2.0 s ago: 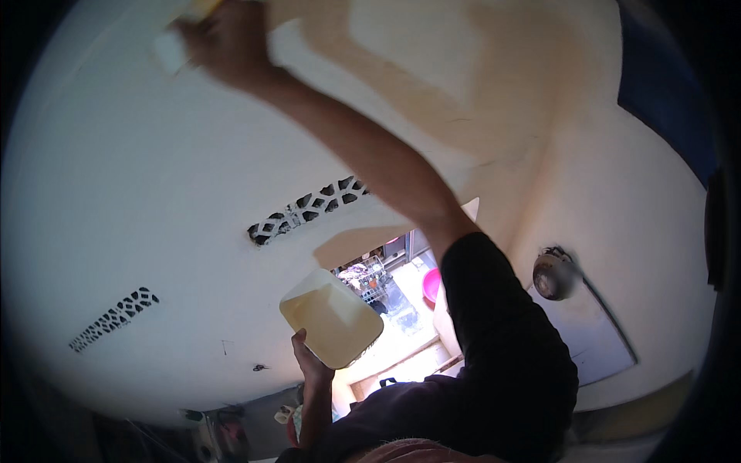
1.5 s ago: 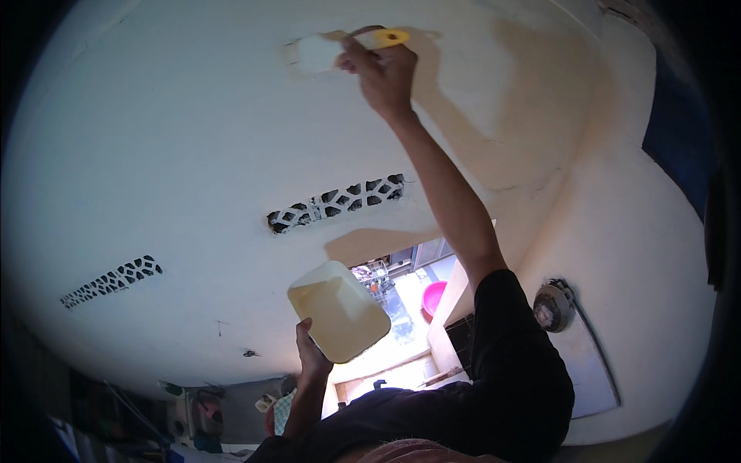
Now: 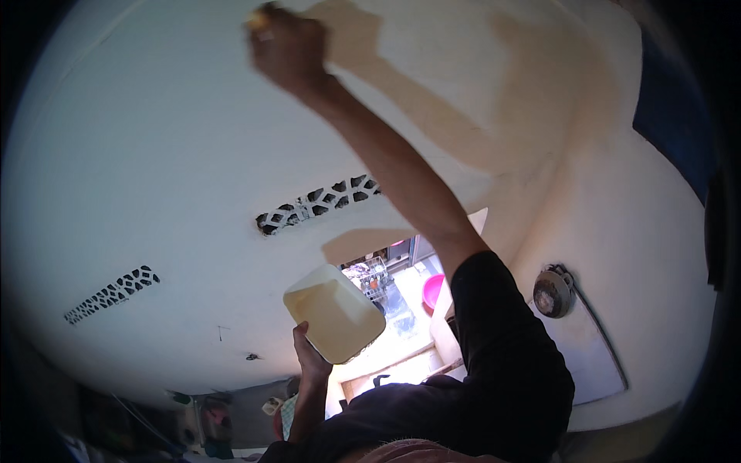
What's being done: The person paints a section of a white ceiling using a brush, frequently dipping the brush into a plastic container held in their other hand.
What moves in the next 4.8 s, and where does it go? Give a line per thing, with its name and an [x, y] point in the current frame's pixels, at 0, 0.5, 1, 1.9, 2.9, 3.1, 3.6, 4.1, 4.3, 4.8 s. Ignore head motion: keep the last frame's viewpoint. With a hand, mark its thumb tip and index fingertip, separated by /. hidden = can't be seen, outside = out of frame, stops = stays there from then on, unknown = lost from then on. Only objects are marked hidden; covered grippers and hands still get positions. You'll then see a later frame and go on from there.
yellow-handled paintbrush: [255, 23] [455, 13] [227, 82] [276, 75] [408, 48] [479, 85] [405, 250] [388, 264] [384, 266] [400, 252]
plastic paint container: [335, 314] [339, 313] [335, 312] [330, 313] [345, 308] [353, 312] [397, 304] [396, 310] [396, 309] [389, 307]
left hand: [305, 323]/[321, 308] [309, 323]/[325, 308] [304, 320]/[323, 306] [301, 323]/[317, 307] [317, 313]/[332, 302] [336, 315]/[344, 305] [366, 311]/[385, 301] [363, 316]/[379, 305] [365, 316]/[379, 306] [358, 313]/[375, 304]
right hand: [261, 27]/[269, 21] [455, 1]/[454, 22] [224, 93]/[235, 87] [278, 79]/[288, 77] [403, 46]/[408, 55] [486, 74]/[481, 86] [397, 253]/[403, 251] [387, 267]/[393, 263] [389, 270]/[386, 263] [395, 256]/[396, 248]

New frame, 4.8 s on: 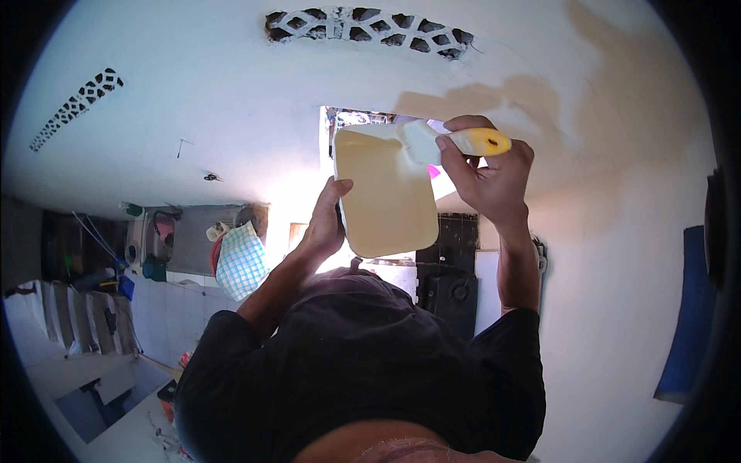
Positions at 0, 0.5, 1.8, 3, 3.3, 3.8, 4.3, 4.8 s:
yellow-handled paintbrush: [449, 144] [438, 168] [432, 154] [456, 166] [453, 157] [417, 213] [446, 164] [399, 141]
plastic paint container: [386, 191] [382, 183] [384, 189] [378, 181] [380, 181] [374, 177] [367, 184] [378, 192]
left hand: [347, 182]/[370, 178] [344, 172]/[364, 170] [344, 179]/[367, 173] [339, 173]/[363, 165] [341, 174]/[363, 168] [341, 172]/[366, 166] [327, 179]/[352, 172] [336, 180]/[362, 179]
right hand: [439, 144]/[447, 135] [433, 164]/[439, 167] [424, 157]/[435, 154] [461, 157]/[457, 161] [446, 160]/[459, 159] [417, 210]/[420, 208] [438, 164]/[450, 166] [402, 156]/[403, 137]

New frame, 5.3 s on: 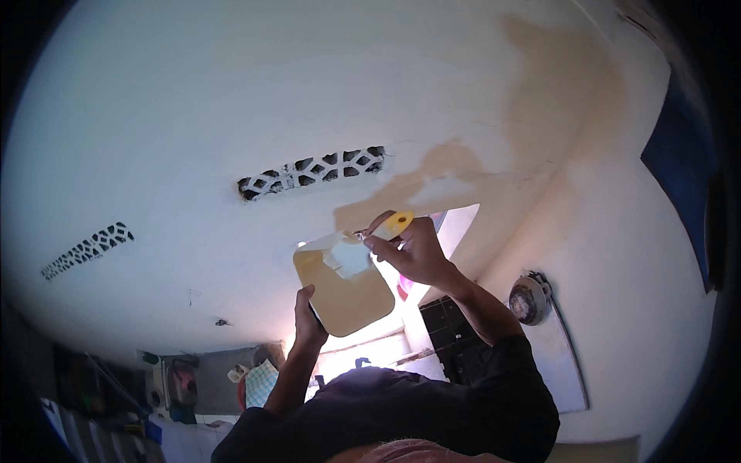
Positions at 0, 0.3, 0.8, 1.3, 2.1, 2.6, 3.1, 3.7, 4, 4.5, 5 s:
yellow-handled paintbrush: [370, 240] [370, 136] [476, 80] [204, 119] [218, 106] [507, 104] [389, 74] [330, 90] [407, 72] [394, 85] [319, 204]
plastic paint container: [344, 285] [332, 287] [311, 292] [287, 296] [282, 297] [293, 293] [301, 288] [325, 285] [330, 285] [328, 284] [313, 292]
left hand: [310, 286]/[329, 278] [297, 293]/[316, 283] [278, 297]/[298, 286] [253, 302]/[274, 291] [250, 301]/[270, 289] [260, 298]/[279, 285] [273, 294]/[291, 282] [294, 292]/[312, 277] [298, 298]/[313, 280] [296, 295]/[313, 282] [283, 295]/[304, 286]
right hand: [368, 245]/[370, 238] [379, 129]/[373, 131] [467, 74]/[472, 73] [207, 128]/[212, 115] [226, 109]/[233, 98] [497, 92]/[499, 98] [396, 75]/[393, 81] [334, 96]/[343, 81] [399, 79]/[406, 72] [387, 86]/[398, 82] [318, 199]/[319, 199]

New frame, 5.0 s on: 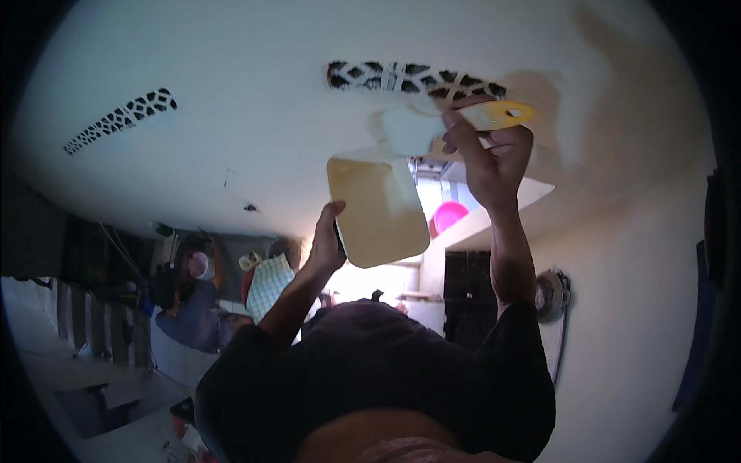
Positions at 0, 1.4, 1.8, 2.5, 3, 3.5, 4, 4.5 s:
yellow-handled paintbrush: [452, 122] [423, 165] [452, 177] [427, 173] [433, 169] [472, 180] [452, 177] [475, 183]
plastic paint container: [377, 208] [402, 218] [406, 213] [417, 218] [420, 217] [415, 211] [418, 217] [423, 220]
left hand: [344, 201]/[369, 199] [368, 208]/[385, 204] [373, 201]/[396, 201] [383, 204]/[402, 201] [387, 206]/[407, 201] [378, 202]/[402, 200] [384, 202]/[409, 203] [389, 207]/[411, 212]
right hand: [453, 116]/[453, 116] [424, 170]/[427, 163] [446, 175]/[457, 175] [420, 171]/[423, 174] [436, 160]/[438, 165] [470, 172]/[475, 176] [453, 183]/[459, 174] [467, 190]/[475, 179]

